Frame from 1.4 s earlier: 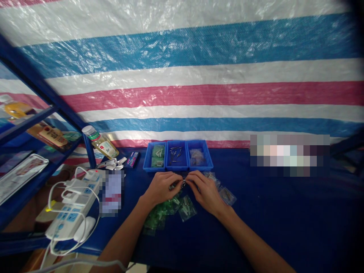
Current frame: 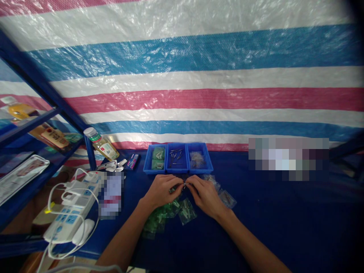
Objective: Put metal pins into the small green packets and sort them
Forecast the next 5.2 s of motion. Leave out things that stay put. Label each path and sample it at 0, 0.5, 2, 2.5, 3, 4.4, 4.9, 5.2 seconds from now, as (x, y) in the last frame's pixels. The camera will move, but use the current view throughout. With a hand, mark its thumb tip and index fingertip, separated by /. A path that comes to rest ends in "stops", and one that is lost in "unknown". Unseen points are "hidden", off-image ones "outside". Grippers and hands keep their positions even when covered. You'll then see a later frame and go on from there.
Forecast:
small metal pin: (184, 184) (185, 183) (185, 181) (185, 180) (180, 167) hidden hidden hidden
left hand: (181, 186)/(183, 185) (182, 186)/(183, 185) (180, 184)/(181, 184) (179, 183)/(181, 184) (174, 174)/(174, 172) (179, 182)/(183, 177) (180, 184)/(180, 183) (182, 187)/(183, 186)
right hand: (189, 186)/(185, 186) (188, 186)/(184, 186) (191, 184)/(187, 184) (192, 182)/(188, 182) (195, 180)/(190, 177) (194, 180)/(192, 182) (188, 181)/(189, 184) (189, 181)/(188, 183)

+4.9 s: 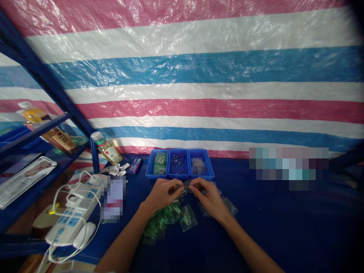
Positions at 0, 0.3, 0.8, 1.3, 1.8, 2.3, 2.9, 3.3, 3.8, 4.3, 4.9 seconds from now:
left hand: (182, 189)/(182, 189) (184, 193)/(185, 192) (185, 192)/(184, 193) (180, 186)/(187, 184) (183, 189)/(184, 189) (183, 188)/(186, 178) (182, 187)/(186, 179) (182, 188)/(186, 181) (182, 187)/(185, 184) (181, 188)/(187, 186) (182, 186)/(183, 185)
right hand: (190, 187)/(191, 190) (191, 187)/(190, 189) (190, 187)/(190, 181) (192, 185)/(189, 186) (189, 187)/(189, 191) (190, 185)/(189, 186) (191, 186)/(190, 188) (191, 186)/(190, 189) (192, 184)/(191, 187) (193, 183)/(193, 182) (190, 185)/(190, 188)

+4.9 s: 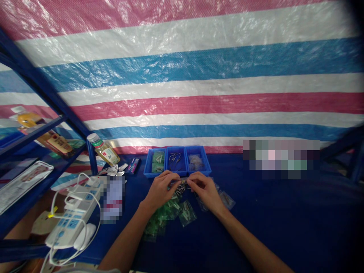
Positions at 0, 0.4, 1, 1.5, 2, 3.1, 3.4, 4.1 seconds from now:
small clear plastic packet: (184, 182) (183, 180) (185, 182) (196, 162) hidden hidden hidden hidden
left hand: (179, 183)/(180, 181) (176, 182)/(184, 180) (180, 184)/(180, 185) (178, 181)/(179, 181) (177, 185)/(177, 184) (178, 183)/(178, 182) (175, 180)/(178, 174) (178, 182)/(180, 180)
right hand: (187, 181)/(188, 184) (188, 180)/(190, 175) (190, 179)/(191, 181) (200, 171)/(199, 165) (190, 180)/(188, 183) (186, 184)/(184, 183) (189, 181)/(189, 183) (189, 182)/(189, 176)

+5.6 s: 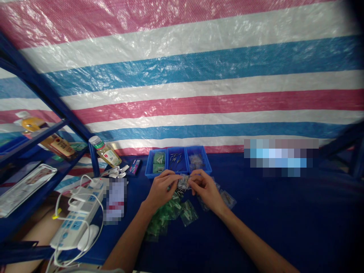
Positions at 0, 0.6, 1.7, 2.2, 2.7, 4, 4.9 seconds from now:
left hand: (177, 181)/(183, 179) (181, 183)/(181, 184) (180, 185)/(182, 184) (181, 185)/(183, 182) (181, 185)/(184, 182) (182, 186)/(182, 187) (183, 188)/(184, 188)
right hand: (189, 181)/(191, 179) (189, 180)/(191, 180) (193, 183)/(193, 186) (195, 187)/(197, 187) (195, 183)/(196, 180) (192, 184)/(186, 183) (189, 186)/(185, 186)

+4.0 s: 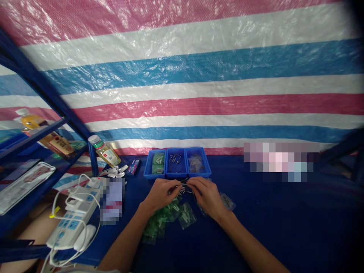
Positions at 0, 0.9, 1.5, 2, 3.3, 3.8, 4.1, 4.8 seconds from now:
small metal pin: (184, 184) (184, 187) (184, 187) (185, 187) (186, 184) (178, 171) hidden hidden
left hand: (181, 187)/(181, 188) (182, 190)/(183, 190) (182, 189)/(183, 190) (181, 190)/(183, 189) (180, 187)/(181, 189) (174, 177)/(175, 172) (179, 184)/(182, 180) (182, 187)/(185, 183)
right hand: (191, 186)/(185, 185) (188, 187)/(184, 188) (188, 187)/(185, 189) (188, 188)/(185, 190) (194, 180)/(192, 185) (194, 181)/(192, 183) (194, 182)/(194, 185) (191, 185)/(189, 188)

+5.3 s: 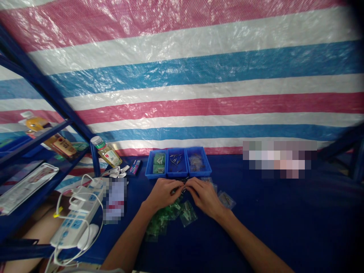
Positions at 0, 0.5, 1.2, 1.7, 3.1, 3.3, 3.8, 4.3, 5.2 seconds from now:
small metal pin: (185, 186) (185, 187) (186, 186) (174, 165) hidden hidden hidden hidden hidden
small metal pin: hidden hidden hidden hidden (185, 186) (185, 185) (185, 185) (185, 184) (180, 172)
left hand: (182, 189)/(184, 188) (183, 190)/(184, 190) (183, 189)/(183, 190) (173, 173)/(173, 168) (183, 189)/(184, 187) (183, 189)/(184, 188) (183, 188)/(183, 188) (182, 187)/(183, 188) (176, 178)/(176, 178)
right hand: (189, 187)/(184, 189) (189, 187)/(185, 190) (189, 186)/(186, 187) (190, 183)/(189, 186) (188, 188)/(183, 190) (189, 187)/(183, 188) (189, 186)/(185, 187) (190, 185)/(187, 187) (187, 190)/(189, 193)

